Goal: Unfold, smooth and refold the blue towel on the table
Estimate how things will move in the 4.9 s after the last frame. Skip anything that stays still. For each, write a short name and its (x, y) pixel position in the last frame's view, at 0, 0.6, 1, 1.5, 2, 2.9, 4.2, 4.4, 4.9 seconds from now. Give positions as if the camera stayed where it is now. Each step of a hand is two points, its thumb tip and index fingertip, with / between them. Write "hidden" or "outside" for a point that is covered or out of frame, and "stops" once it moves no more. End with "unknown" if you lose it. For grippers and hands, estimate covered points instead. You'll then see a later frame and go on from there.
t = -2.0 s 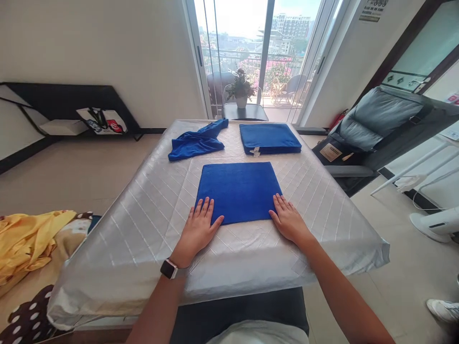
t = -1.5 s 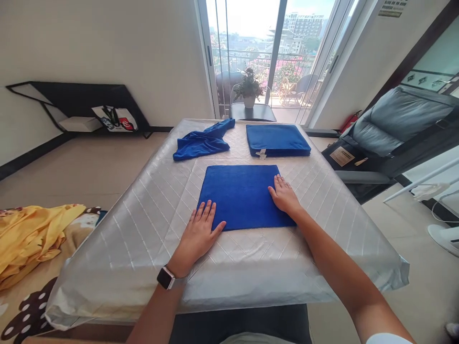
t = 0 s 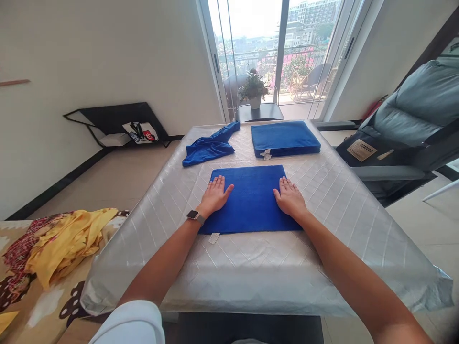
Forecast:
left hand: (234, 187)/(225, 179) (223, 187)/(214, 179) (223, 187)/(214, 179) (223, 186)/(212, 178) (283, 175)/(283, 169) unknown
right hand: (275, 190)/(281, 180) (275, 189)/(281, 179) (268, 177)/(275, 168) (269, 176)/(276, 168) (272, 180)/(275, 168) (271, 176)/(276, 168) (273, 175)/(278, 167) (273, 175)/(278, 167) (273, 179)/(276, 167)

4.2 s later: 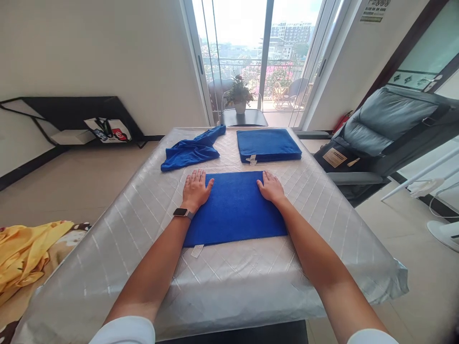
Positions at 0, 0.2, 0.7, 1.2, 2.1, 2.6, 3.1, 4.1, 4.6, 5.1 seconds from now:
left hand: (212, 180)/(205, 170) (214, 181)/(208, 172) (272, 181)/(270, 173) (249, 181)/(244, 174) (216, 181)/(206, 174) (214, 181)/(205, 174) (213, 182)/(203, 174) (236, 189)/(229, 179) (210, 187)/(200, 180) (211, 187)/(201, 179)

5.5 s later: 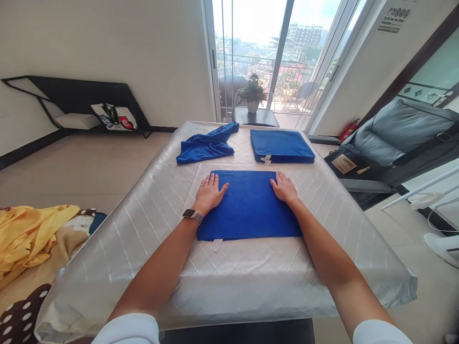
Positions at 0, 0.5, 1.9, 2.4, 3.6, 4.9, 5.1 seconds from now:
left hand: (227, 184)/(215, 176) (226, 184)/(216, 175) (229, 177)/(219, 170) (229, 177)/(220, 170) (277, 200)/(269, 187) (229, 195)/(218, 184) (228, 195)/(218, 182)
right hand: (271, 180)/(276, 173) (272, 180)/(276, 173) (272, 180)/(276, 173) (275, 186)/(278, 178) (275, 190)/(279, 180) (276, 205)/(281, 194) (276, 206)/(280, 194)

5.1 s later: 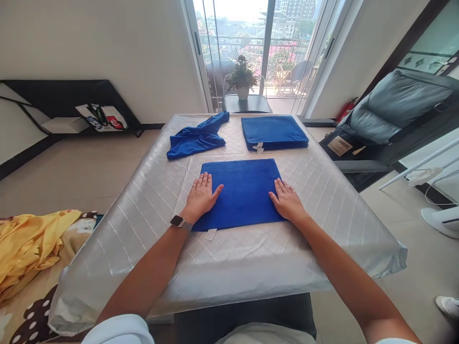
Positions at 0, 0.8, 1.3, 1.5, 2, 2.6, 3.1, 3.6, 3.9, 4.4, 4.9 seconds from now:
left hand: (221, 186)/(210, 174) (268, 192)/(262, 179) (226, 203)/(219, 189) (226, 202)/(220, 188) (218, 199)/(210, 187) (286, 218)/(282, 198) (228, 217)/(221, 198) (213, 223)/(202, 203) (213, 223)/(203, 203) unknown
right hand: (270, 193)/(274, 181) (270, 193)/(274, 181) (270, 192)/(274, 180) (273, 197)/(276, 184) (276, 212)/(280, 197) (278, 214)/(279, 198) (276, 213)/(280, 198) (277, 213)/(280, 198) (277, 213)/(280, 198) (278, 214)/(281, 198) (271, 187)/(274, 175)

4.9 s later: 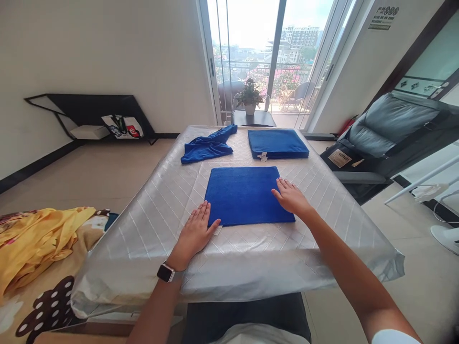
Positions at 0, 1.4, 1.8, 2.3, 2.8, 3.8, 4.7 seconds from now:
left hand: (219, 221)/(211, 203) (220, 184)/(210, 179) (219, 183)/(208, 179) (220, 185)/(209, 179) (250, 191)/(247, 179) (226, 173)/(216, 168) (227, 173)/(216, 169)
right hand: (273, 191)/(277, 181) (275, 192)/(277, 183) (274, 188)/(277, 179) (269, 175)/(273, 168) stops

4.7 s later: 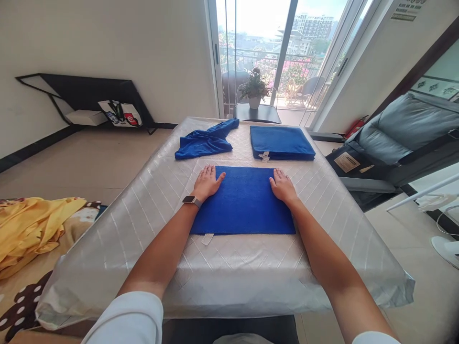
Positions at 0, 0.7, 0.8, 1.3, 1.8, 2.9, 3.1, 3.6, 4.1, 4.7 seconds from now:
left hand: (224, 173)/(213, 166) (228, 174)/(220, 166) (241, 180)/(237, 171) (281, 182)/(276, 173) (233, 175)/(224, 167) (224, 174)/(213, 167) (224, 174)/(213, 167) (220, 171)/(211, 165) (284, 179)/(277, 172) (220, 175)/(209, 169)

